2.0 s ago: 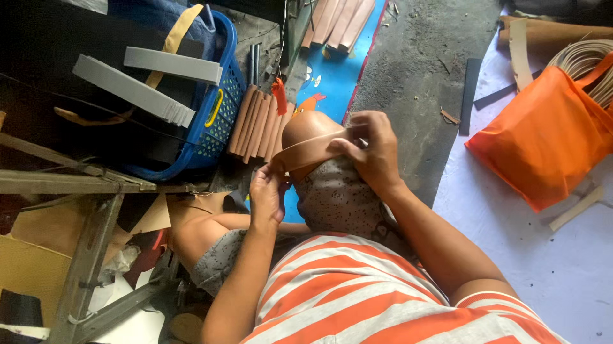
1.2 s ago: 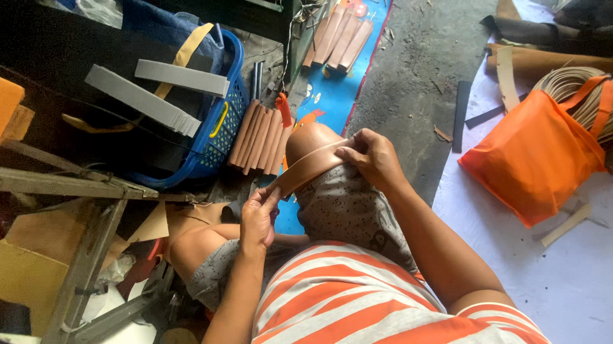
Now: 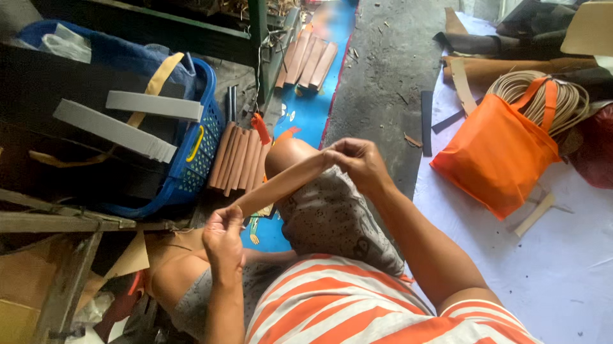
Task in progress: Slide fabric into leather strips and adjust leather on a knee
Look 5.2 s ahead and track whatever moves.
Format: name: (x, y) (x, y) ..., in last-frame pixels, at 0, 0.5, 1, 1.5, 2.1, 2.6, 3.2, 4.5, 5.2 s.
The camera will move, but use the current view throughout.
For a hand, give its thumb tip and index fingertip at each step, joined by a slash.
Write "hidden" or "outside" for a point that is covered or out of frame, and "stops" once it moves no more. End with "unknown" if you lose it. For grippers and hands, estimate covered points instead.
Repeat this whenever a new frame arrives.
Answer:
flat tan leather strip: (282, 185) (291, 177) (291, 177) (288, 177) (285, 173) (283, 172) (296, 167) (226, 198) (313, 64)
left hand: (238, 209)/(238, 214) (250, 198)/(252, 206) (249, 194)/(244, 201) (247, 194)/(245, 200) (242, 193)/(243, 199) (238, 190)/(237, 193) (261, 184)/(261, 191) (196, 166)/(187, 168) (229, 162)/(233, 158)
right hand: (324, 153)/(326, 153) (332, 147)/(334, 149) (332, 147)/(333, 145) (321, 157)/(323, 153) (325, 149)/(326, 149) (326, 142)/(324, 149) (329, 147)/(328, 157) (239, 212)/(248, 217) (314, 62)/(315, 69)

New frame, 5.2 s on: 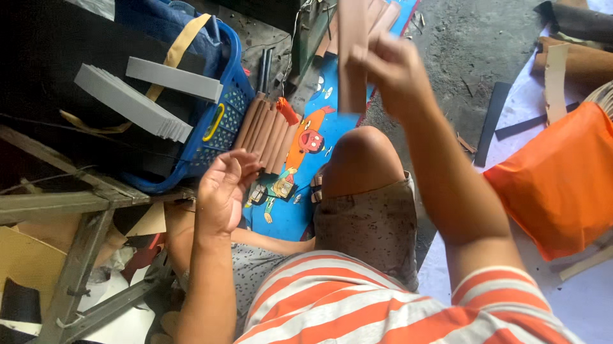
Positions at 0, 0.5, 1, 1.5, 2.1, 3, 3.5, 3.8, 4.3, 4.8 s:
tan leather sleeve: hidden hidden hidden hidden (244, 134) (315, 131) (315, 123) (311, 121) (314, 118) (292, 158)
orange fabric piece: (286, 111) (286, 111) (286, 111) (286, 111) (281, 116) (294, 136) (296, 127) (290, 124) (282, 108) (287, 91)
left hand: (237, 162)/(244, 155) (232, 194)/(238, 190) (255, 182)/(258, 180) (250, 146)/(240, 135) (256, 161)/(257, 166) (300, 107)/(298, 99) (275, 116)/(275, 112) (294, 133)/(274, 99) (290, 113)/(285, 103) (301, 94)/(291, 93)
right hand: (353, 52)/(355, 59) (424, 94)/(368, 42) (265, 166)/(233, 122) (294, 159)/(267, 137) (255, 152)/(288, 128) (292, 131)/(297, 122) (300, 120)/(302, 121) (296, 117)/(295, 116) (298, 106)/(299, 109) (279, 147)/(283, 148)

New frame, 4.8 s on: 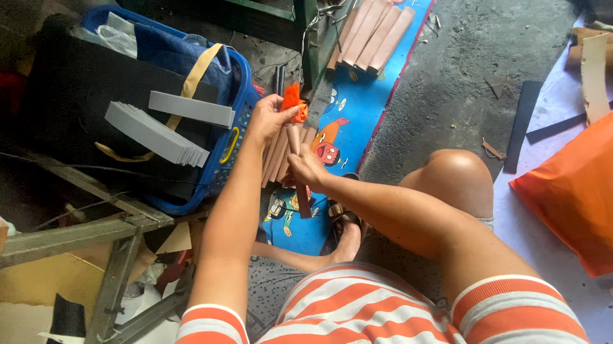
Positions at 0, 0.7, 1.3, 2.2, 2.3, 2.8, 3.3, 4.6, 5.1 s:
tan leather sleeve: (299, 170) (294, 112) (299, 63) (306, 67) (306, 69) (300, 73) stops
orange fabric piece: (293, 103) (290, 103) (287, 103) (290, 135) (288, 153) (290, 132) (281, 138) (281, 138) (293, 135)
grey insert strip: (192, 108) (192, 108) (192, 108) (192, 108) (192, 108) (192, 108) (192, 108) (286, 102) hidden
left hand: (306, 107)/(296, 106) (307, 128)/(311, 132) (307, 37)/(310, 54) (314, 94)/(311, 97) (312, 97)/(313, 105) (303, 129)/(295, 126) (237, 127)/(239, 116) (257, 95)/(251, 83) (298, 130)/(293, 139)
right hand: (286, 160)/(291, 160) (283, 77)/(287, 87) (291, 72)/(285, 92) (287, 191)/(291, 191) (301, 234)/(310, 223) (310, 134)/(312, 132) (305, 127)/(314, 119) (281, 91)/(272, 84) (320, 86)/(321, 94)

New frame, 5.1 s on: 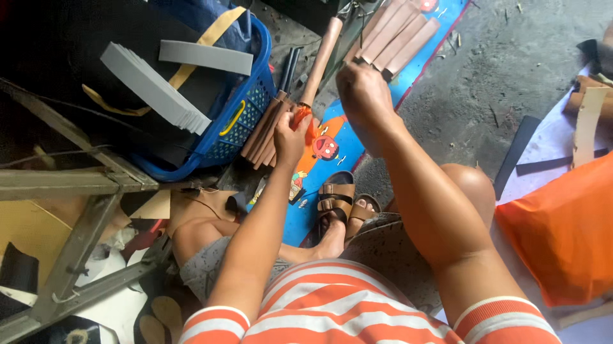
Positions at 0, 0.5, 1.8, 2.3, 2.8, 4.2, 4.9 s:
orange fabric piece: (303, 121) (305, 136) (296, 125) (296, 133) (297, 133) (300, 111) (298, 121)
grey insert strip: hidden hidden hidden (285, 164) (286, 162) (294, 136) (291, 152)
left hand: (309, 116)/(302, 125) (312, 115)/(311, 111) (296, 113)/(293, 110) (291, 107)/(291, 113) (299, 104)/(296, 112) (308, 105)/(299, 111) (299, 96)/(296, 95)
right hand: (345, 77)/(343, 86) (321, 113)/(324, 128) (300, 117)/(309, 119) (296, 125)/(300, 127) (294, 120)/(299, 128) (298, 121)/(303, 121) (296, 138)/(296, 139)

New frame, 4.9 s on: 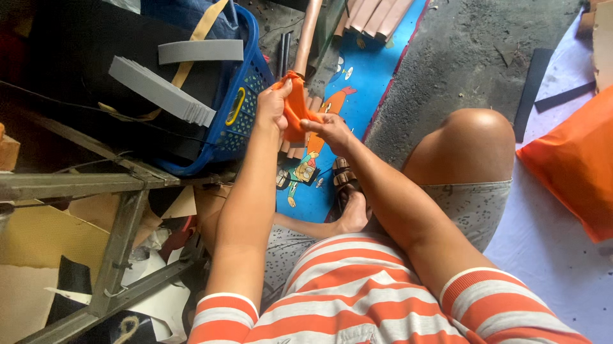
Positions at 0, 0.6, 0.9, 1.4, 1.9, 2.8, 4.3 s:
tan leather sleeve: (308, 32) (308, 32) (308, 32) (308, 32) (301, 41) (304, 42) (305, 71)
orange fabric piece: (296, 105) (295, 103) (298, 108) (300, 96) (291, 128) stops
grey insert strip: (297, 140) hidden hidden hidden (302, 166) (298, 163) (284, 170)
left hand: (292, 81)/(290, 81) (296, 76)/(295, 80) (287, 88)/(288, 90) (312, 98)/(296, 99) (293, 96)/(292, 105) (299, 99)/(298, 85) (298, 136)/(295, 138)
right hand: (296, 122)/(297, 123) (311, 95)/(316, 96) (297, 109)/(294, 116) (295, 134)/(301, 134) (291, 65)/(294, 72) (302, 70)/(300, 72) (313, 91)/(315, 91)

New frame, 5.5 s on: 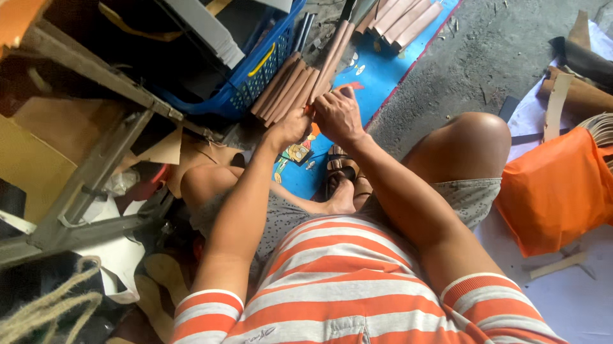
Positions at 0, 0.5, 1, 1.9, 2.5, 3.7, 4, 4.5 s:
tan leather sleeve: (330, 62) (323, 73) (312, 85) (310, 89) (314, 91) (311, 89) (313, 89) (309, 93)
left hand: (311, 118)/(313, 127) (295, 119)/(294, 121) (293, 126)/(286, 130) (290, 130)/(287, 126) (289, 132)/(288, 125) (289, 133)/(288, 123) (270, 133)/(277, 125) (285, 124)/(289, 124)
right hand: (314, 109)/(320, 109) (309, 113)/(314, 120) (295, 127)/(303, 132) (294, 135)/(299, 138) (302, 123)/(303, 126) (300, 117)/(302, 119) (301, 118)/(301, 118) (294, 107)/(302, 115)

